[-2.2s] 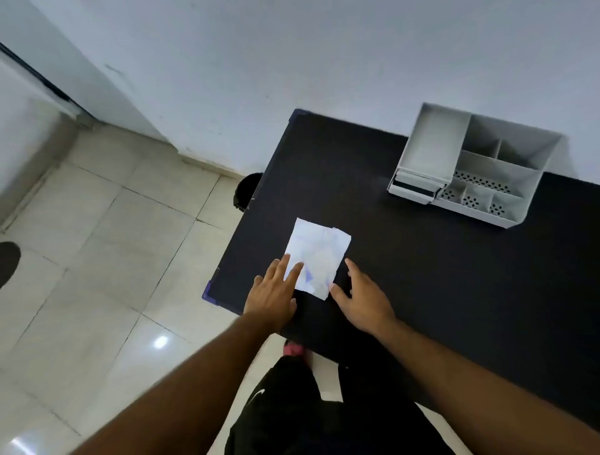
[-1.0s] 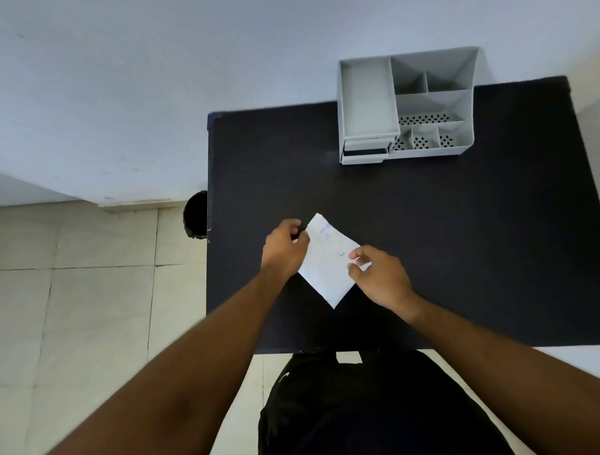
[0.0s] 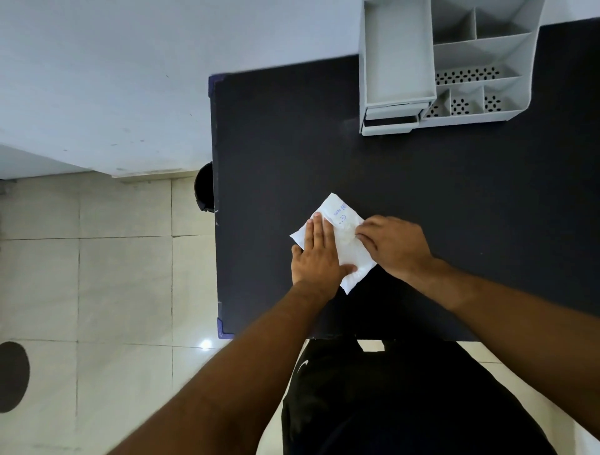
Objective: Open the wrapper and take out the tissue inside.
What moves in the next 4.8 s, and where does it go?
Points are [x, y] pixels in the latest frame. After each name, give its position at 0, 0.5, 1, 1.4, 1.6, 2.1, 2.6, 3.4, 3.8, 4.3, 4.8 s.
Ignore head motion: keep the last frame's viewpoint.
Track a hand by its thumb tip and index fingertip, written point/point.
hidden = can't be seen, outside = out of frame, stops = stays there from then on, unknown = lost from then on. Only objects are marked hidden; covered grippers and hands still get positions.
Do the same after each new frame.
white wrapper with blue print: [339, 243] [353, 234] [346, 230] [350, 234] [351, 235] [367, 243] [362, 243] [340, 251] [342, 251] [353, 245] [356, 243]
left hand: [355, 264]/[322, 218] [351, 264]/[327, 211] [385, 224]/[369, 228] [382, 231]/[379, 236] [377, 231]/[377, 239] [360, 226]/[363, 233] [311, 211]/[311, 212] [305, 292]/[300, 287] [302, 243]/[296, 243] [319, 234]/[312, 243] [339, 229]/[341, 238]
right hand: [360, 234]/[360, 235] [397, 213]/[393, 215] [385, 228]/[378, 231] [393, 223]/[387, 224] [399, 222]/[395, 225] [420, 218]/[419, 211] [379, 195]/[382, 187] [378, 301]/[377, 295] [385, 247]/[392, 239] [395, 242]/[396, 247] [382, 238]/[381, 243]

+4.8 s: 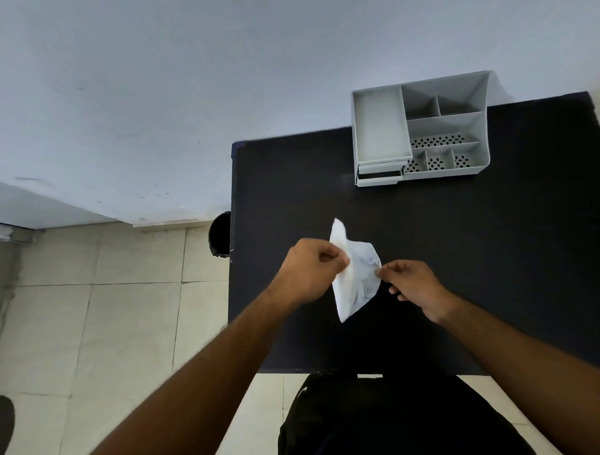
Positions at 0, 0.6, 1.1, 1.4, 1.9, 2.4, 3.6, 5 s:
white wrapper with blue print: [354, 272] [354, 278] [337, 273] [333, 274] [338, 272] [341, 277] [346, 274] [333, 268]
left hand: [339, 258]/[340, 266] [333, 264]/[330, 271] [317, 250]/[306, 239] [309, 250]/[308, 256] [320, 244]/[322, 249] [319, 253]/[323, 260] [316, 247]/[316, 255] [305, 247]/[302, 255]

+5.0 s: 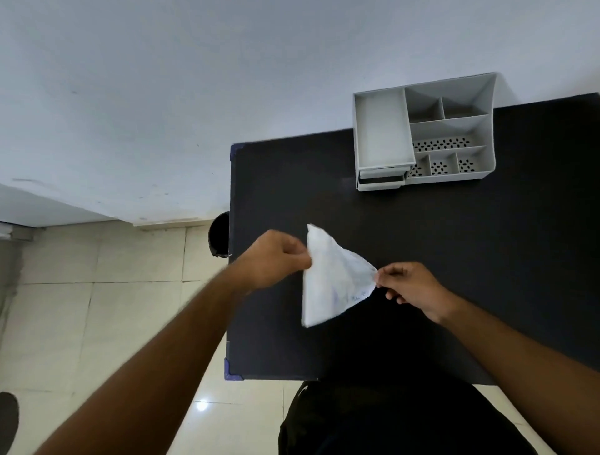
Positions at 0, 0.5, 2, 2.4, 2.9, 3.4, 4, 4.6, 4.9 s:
white wrapper with blue print: [333, 278] [322, 281] [336, 289] [333, 288] [332, 291] [331, 288] [324, 283] stops
white tissue bundle: hidden [364, 275] [389, 275] [387, 281] [386, 284] [390, 284] [392, 286] [405, 282] [427, 260]
left hand: [304, 257]/[302, 265] [302, 272]/[300, 275] [320, 294]/[322, 257] [371, 308]/[349, 255] [336, 315]/[334, 259] [333, 318]/[337, 256] [320, 312]/[328, 250] [318, 312]/[325, 250] [323, 297]/[334, 244]
right hand: [374, 276]/[374, 280] [376, 278]/[375, 282] [397, 272]/[400, 250] [393, 260]/[388, 259] [394, 260]/[389, 264] [395, 291]/[392, 269] [397, 289]/[396, 276] [418, 271]/[420, 262] [444, 254]/[441, 239]

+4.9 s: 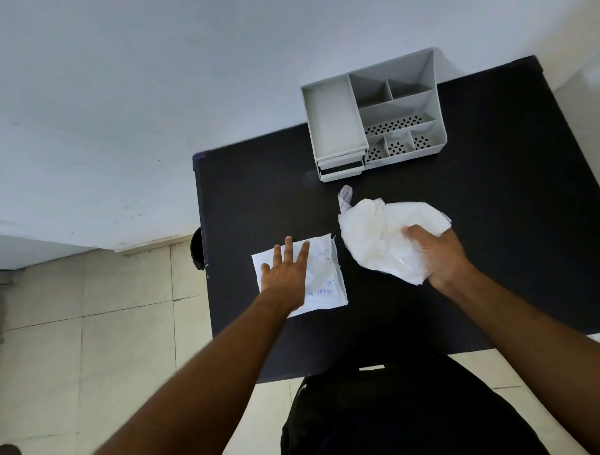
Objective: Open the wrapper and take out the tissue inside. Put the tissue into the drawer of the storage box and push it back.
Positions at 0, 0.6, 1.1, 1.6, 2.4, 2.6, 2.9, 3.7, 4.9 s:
white wrapper with blue print: [305, 275] [311, 286] stops
white tissue bundle: [392, 239] [361, 212] [348, 242] [360, 248] [355, 245] [354, 241] [341, 232] [294, 199] [311, 239]
gray plastic drawer: [341, 170] [341, 170] [341, 170] [341, 170] [341, 170] [341, 170] [341, 170] [340, 163] [348, 195]
left hand: [301, 291]/[305, 238] [341, 215]/[338, 203] [332, 242]/[343, 231] [331, 220]/[348, 224] [351, 218]/[347, 207] [352, 213]/[344, 212] [334, 210]/[327, 209] [279, 181]/[273, 183] [301, 218]/[297, 218]
right hand: [406, 230]/[403, 217] [390, 207]/[377, 207] [354, 199]/[346, 186] [350, 209]/[340, 200] [343, 204]/[345, 193] [340, 204]/[347, 194] [342, 201]/[343, 190] [342, 161]/[340, 166] [361, 234]/[357, 240]

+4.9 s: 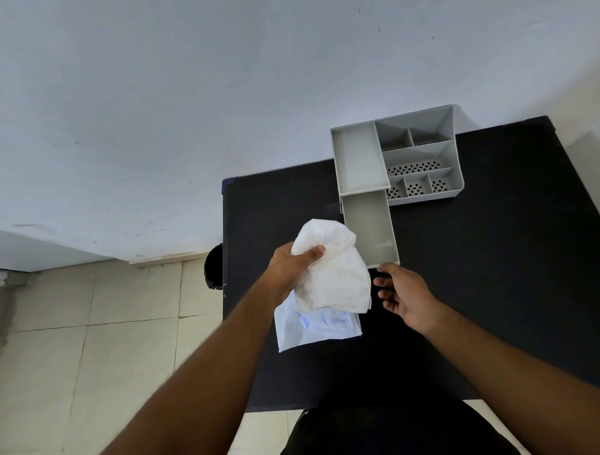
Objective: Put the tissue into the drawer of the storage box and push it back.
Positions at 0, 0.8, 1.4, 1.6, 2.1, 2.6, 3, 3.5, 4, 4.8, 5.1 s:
white tissue bundle: [331, 268] [383, 248] [372, 237] [369, 233] [370, 234] [370, 230] [367, 228] [368, 228] [367, 229] [366, 227] [368, 222]
left hand: [324, 248]/[319, 247] [371, 225]/[351, 224] [344, 217]/[339, 209] [349, 209]/[339, 204] [348, 227]/[346, 230] [354, 234]/[343, 242] [354, 240]/[351, 246] [361, 261]/[351, 244] [356, 273]/[347, 249] [350, 275]/[352, 259] [366, 275]/[354, 216]
right hand: [379, 268]/[375, 273] [387, 226]/[390, 223] [377, 214]/[387, 210] [374, 210]/[385, 203] [389, 229]/[392, 221] [389, 230]/[396, 224] [386, 243]/[386, 234] [385, 259]/[389, 239] [389, 267]/[391, 246] [390, 279]/[388, 261] [377, 251]/[381, 227]

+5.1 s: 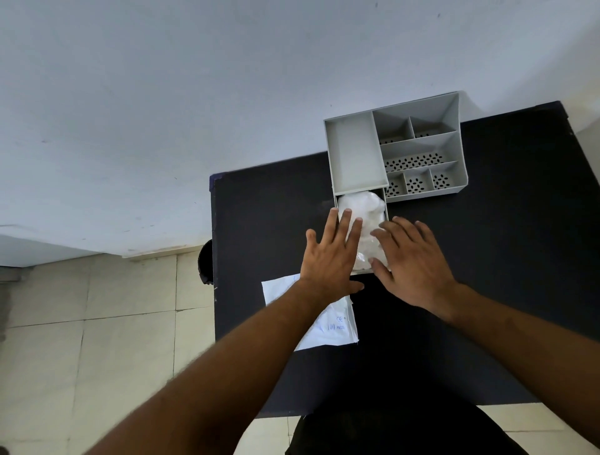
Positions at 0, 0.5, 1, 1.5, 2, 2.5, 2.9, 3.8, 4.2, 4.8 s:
white tissue bundle: [365, 225] [360, 227] [358, 212] [359, 217] [362, 209] [360, 204] [363, 202] [360, 206] [360, 206] [366, 203]
gray plastic drawer: [364, 233] [364, 233] [363, 230] [363, 229] [365, 225] [363, 215] [364, 210] [361, 214] [362, 214] [365, 210]
left hand: [363, 281]/[350, 218] [359, 277]/[349, 212] [370, 274]/[347, 217] [371, 265]/[354, 219] [368, 263]/[356, 211] [366, 251]/[352, 217] [364, 241]/[358, 210] [346, 245]/[341, 240] [350, 240]/[346, 228] [358, 228]/[353, 194]
right hand: [375, 257]/[379, 230] [362, 234]/[360, 201] [357, 241]/[362, 199] [361, 234]/[361, 200] [365, 238]/[362, 201] [360, 239]/[363, 213] [361, 232]/[362, 211] [357, 240]/[361, 222] [370, 237]/[361, 215] [378, 230]/[364, 206]

